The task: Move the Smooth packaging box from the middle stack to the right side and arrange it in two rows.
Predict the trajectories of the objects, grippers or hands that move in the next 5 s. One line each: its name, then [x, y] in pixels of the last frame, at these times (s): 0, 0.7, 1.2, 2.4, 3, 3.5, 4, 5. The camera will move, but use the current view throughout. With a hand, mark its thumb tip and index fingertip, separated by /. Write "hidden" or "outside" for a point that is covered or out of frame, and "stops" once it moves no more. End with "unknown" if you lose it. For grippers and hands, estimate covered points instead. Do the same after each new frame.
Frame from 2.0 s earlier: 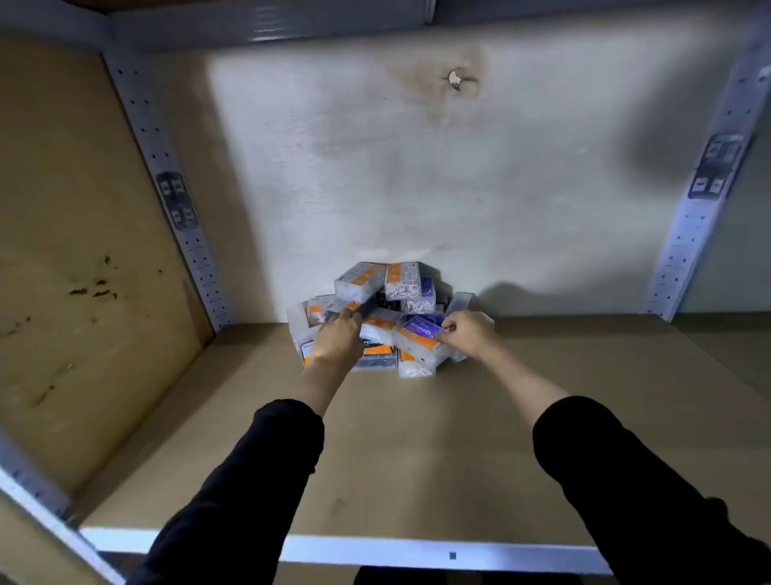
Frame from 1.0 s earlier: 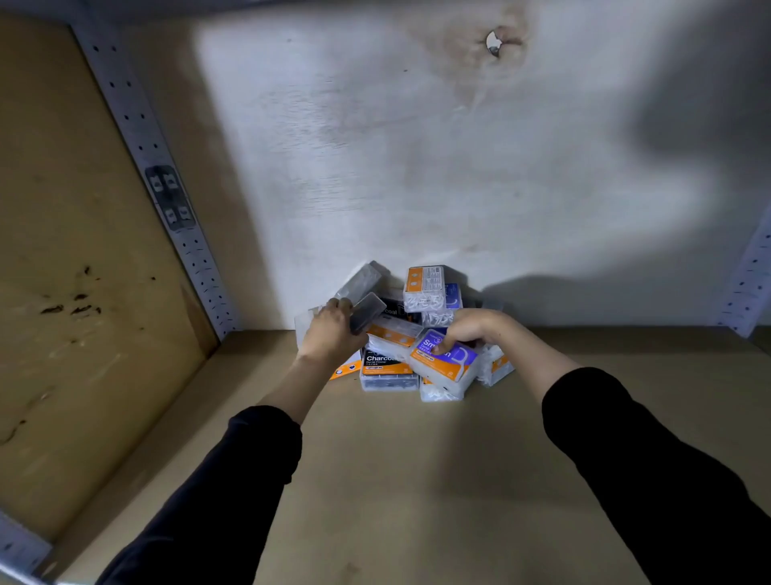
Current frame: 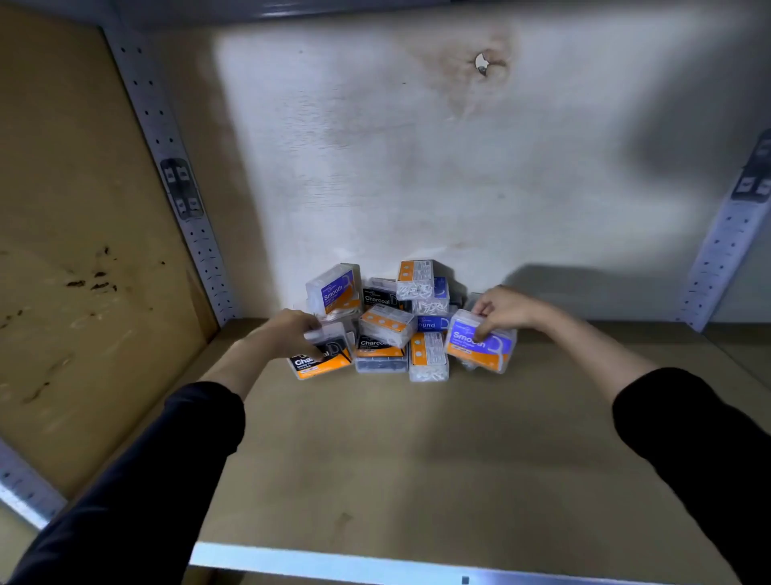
black Charcoal floss pick box: [320, 353] [242, 391] [242, 397] [236, 394] stops
purple Smooth floss pick box: [479, 341] [676, 399] [670, 401] [678, 392] stops
purple Smooth floss pick box: [387, 324] [387, 324] [387, 324] [395, 327] [399, 330] [399, 336] [392, 345] [382, 333]
purple Smooth floss pick box: [484, 343] [484, 343] [484, 343] [482, 341] [479, 346] [495, 356] [494, 359] [484, 352]
left hand: [321, 352]/[318, 327] [241, 390]/[237, 360] [237, 400]/[237, 377] [375, 330]/[388, 301] [390, 336]/[392, 315] [398, 357]/[399, 316] [381, 355]/[393, 319] [380, 328]/[378, 309]
right hand: [475, 339]/[471, 325] [670, 403]/[660, 374] [665, 400]/[656, 372] [487, 327]/[479, 315] [477, 340]/[474, 332] [467, 325]/[475, 319] [497, 342]/[464, 341] [480, 352]/[479, 331]

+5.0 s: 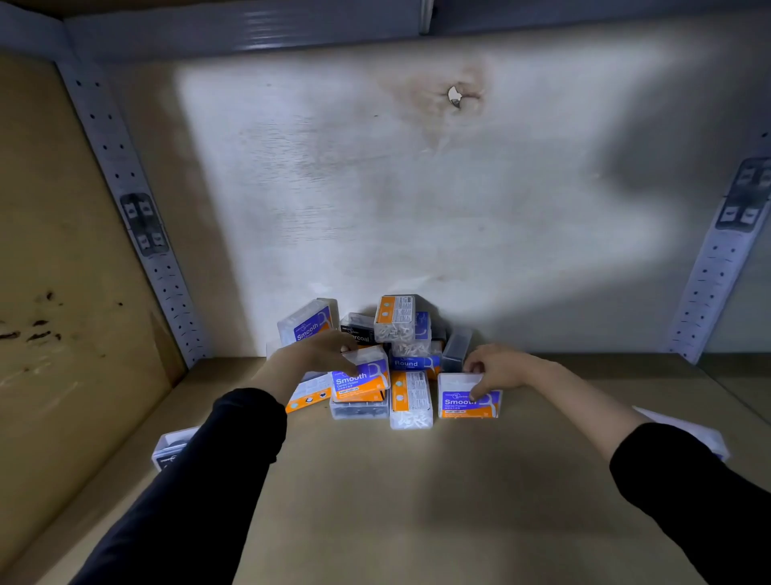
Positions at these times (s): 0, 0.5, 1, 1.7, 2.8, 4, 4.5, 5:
purple Smooth floss pick box: [359, 376] [361, 378] [445, 419] [644, 476] [636, 468] stops
purple Smooth floss pick box: [469, 396] [469, 397] [551, 415] [760, 506] [741, 493] stops
blue Round floss pick box: [411, 399] [411, 399] [411, 399] [411, 399] [411, 399] [404, 400] [421, 414] [442, 401]
left hand: [357, 371]/[356, 348] [361, 382]/[359, 356] [442, 427]/[441, 398] [639, 482]/[640, 435] [456, 471]/[458, 441] [365, 410]/[370, 376] [368, 404]/[368, 386] [370, 410]/[363, 389]
right hand: [466, 394]/[464, 370] [469, 398]/[469, 378] [560, 426]/[558, 402] outside [575, 474]/[568, 462] [395, 417]/[396, 382] [408, 438]/[418, 387] [443, 393]/[438, 393]

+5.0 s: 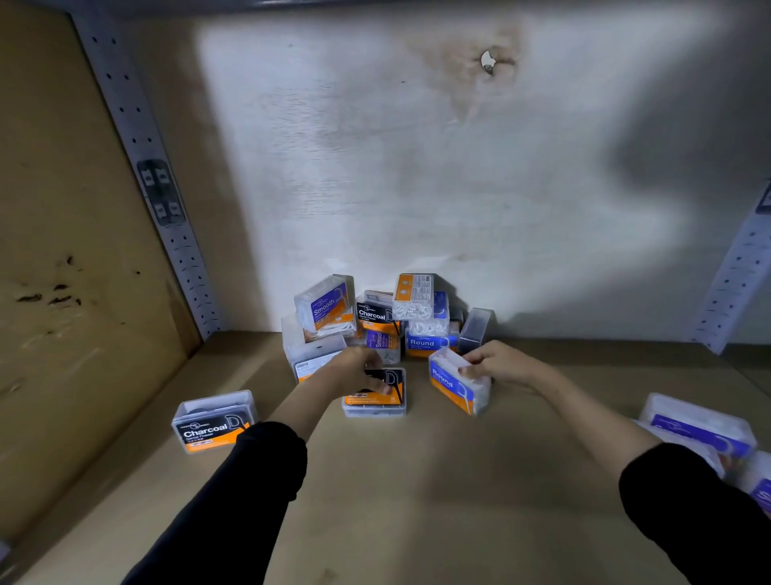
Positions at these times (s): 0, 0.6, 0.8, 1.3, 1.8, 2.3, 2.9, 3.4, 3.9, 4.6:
black Charcoal floss pick box: [376, 392] [379, 392] [378, 395] [358, 415] [260, 441] [188, 468] [170, 467] stops
blue Round floss pick box: [459, 381] [461, 381] [460, 381] [462, 427] [464, 436] stops
black Charcoal floss pick box: [317, 358] [317, 358] [317, 358] [317, 358] [317, 358] [317, 358] [317, 358] [317, 358] [325, 361] [328, 377]
left hand: [386, 387]/[378, 366] [393, 391]/[381, 363] [387, 398]/[377, 373] [371, 421]/[358, 396] [276, 452]/[268, 418] [198, 481]/[198, 429] [220, 450]/[224, 410] [305, 365]/[307, 340] [322, 358]/[324, 326] [313, 347]/[312, 336]
right hand: [461, 373]/[455, 373] [443, 380]/[460, 366] [449, 384]/[462, 366] [456, 430]/[448, 399] [438, 434]/[441, 405] [357, 433]/[357, 413] [361, 423]/[359, 405] [374, 345]/[371, 338] [349, 309]/[350, 304] [356, 311]/[358, 306]

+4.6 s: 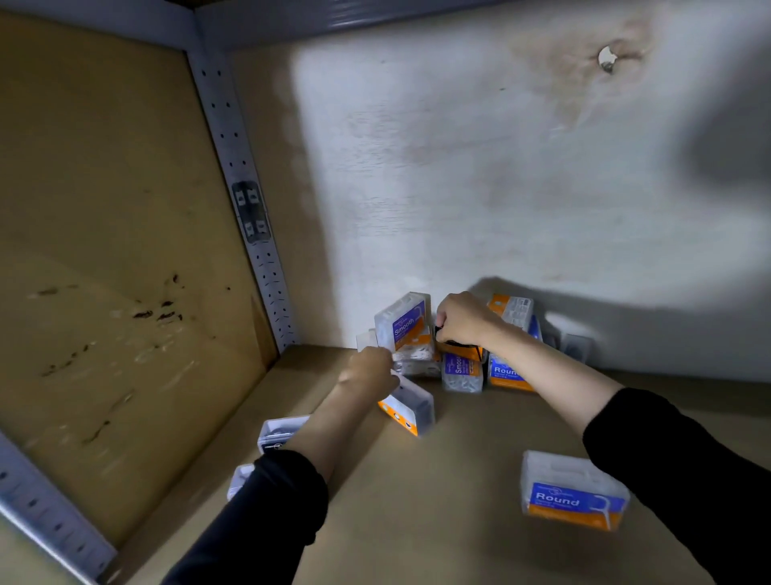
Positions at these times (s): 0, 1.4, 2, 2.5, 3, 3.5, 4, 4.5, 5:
black Charcoal floss pick box: [407, 404] [393, 411] [401, 481] [298, 519] [293, 515] [298, 511] stops
purple Smooth floss pick box: [405, 323] [431, 323] [535, 404] [559, 418] [563, 418] [634, 432] outside outside outside
left hand: [392, 371]/[390, 358] [395, 401]/[388, 371] [403, 477]/[407, 422] [293, 533]/[315, 474] [289, 527]/[309, 460] [436, 503]/[437, 462] outside/[740, 563] outside/[727, 529] outside/[730, 530]
right hand: [438, 335]/[439, 329] [425, 332]/[428, 308] [537, 432]/[538, 389] [564, 455]/[561, 403] [576, 459]/[574, 406] [660, 480]/[650, 426] outside outside outside

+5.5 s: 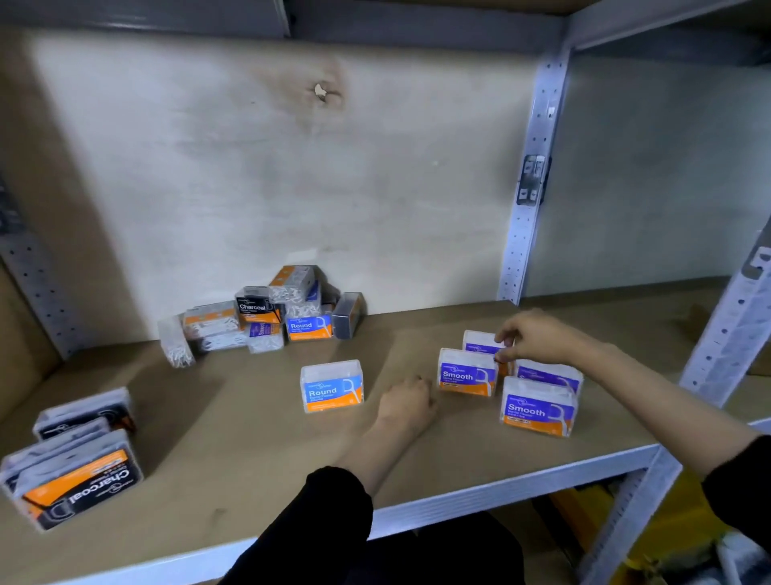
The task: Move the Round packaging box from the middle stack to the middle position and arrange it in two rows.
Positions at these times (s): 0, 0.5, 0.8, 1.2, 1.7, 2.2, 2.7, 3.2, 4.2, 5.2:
blue Round floss pick box: [293, 283] [293, 283] [298, 276] [297, 279] [308, 282] [307, 283] [282, 281] [228, 325] [51, 375] [232, 362]
black Charcoal floss pick box: [347, 315] [347, 315] [347, 315] [342, 319] [365, 325] [365, 329] [362, 307] [345, 312] [165, 454] [161, 466]
left hand: [429, 396]/[423, 383] [334, 281]/[337, 270] [293, 273]/[284, 266] [303, 287]/[285, 264] [307, 295]/[302, 269] [294, 299]/[297, 269] [286, 277]/[273, 275] [224, 314]/[226, 299] [44, 356]/[45, 333] [224, 354]/[232, 327]
right hand: [492, 353]/[493, 337] [387, 298]/[384, 292] [353, 298]/[346, 299] [347, 305]/[339, 299] [349, 307]/[369, 310] [366, 310]/[352, 314] [363, 306]/[364, 296] [340, 310]/[352, 304] [151, 464]/[164, 440] [306, 402]/[312, 395]

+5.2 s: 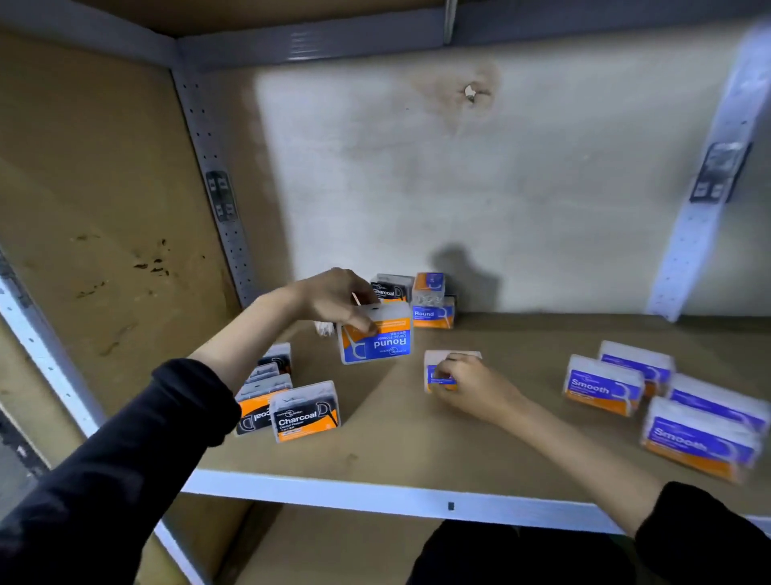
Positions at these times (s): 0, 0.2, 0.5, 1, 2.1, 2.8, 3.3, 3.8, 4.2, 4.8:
blue Round floss pick box: [376, 334] [429, 352] [465, 380] [457, 398] stops
blue Round floss pick box: [429, 287] [429, 287] [429, 287] [429, 287] [429, 287] [429, 288] [429, 292] [437, 293] [447, 290] [461, 315]
left hand: [374, 326]/[379, 305] [427, 349]/[432, 327] [465, 376]/[469, 355] [460, 397]/[460, 367] [390, 297]/[400, 288] [390, 294]/[404, 275] [383, 290]/[392, 269] [387, 292]/[392, 272] [390, 295]/[392, 273] [393, 288]/[390, 271]
right hand: [433, 381]/[437, 377] [497, 398]/[506, 401] [506, 411]/[520, 388] [501, 416]/[518, 387] [495, 329]/[492, 323] [433, 285]/[420, 273] [425, 290]/[415, 278] [423, 285]/[447, 283] [431, 281]/[445, 290] [451, 311]/[455, 309]

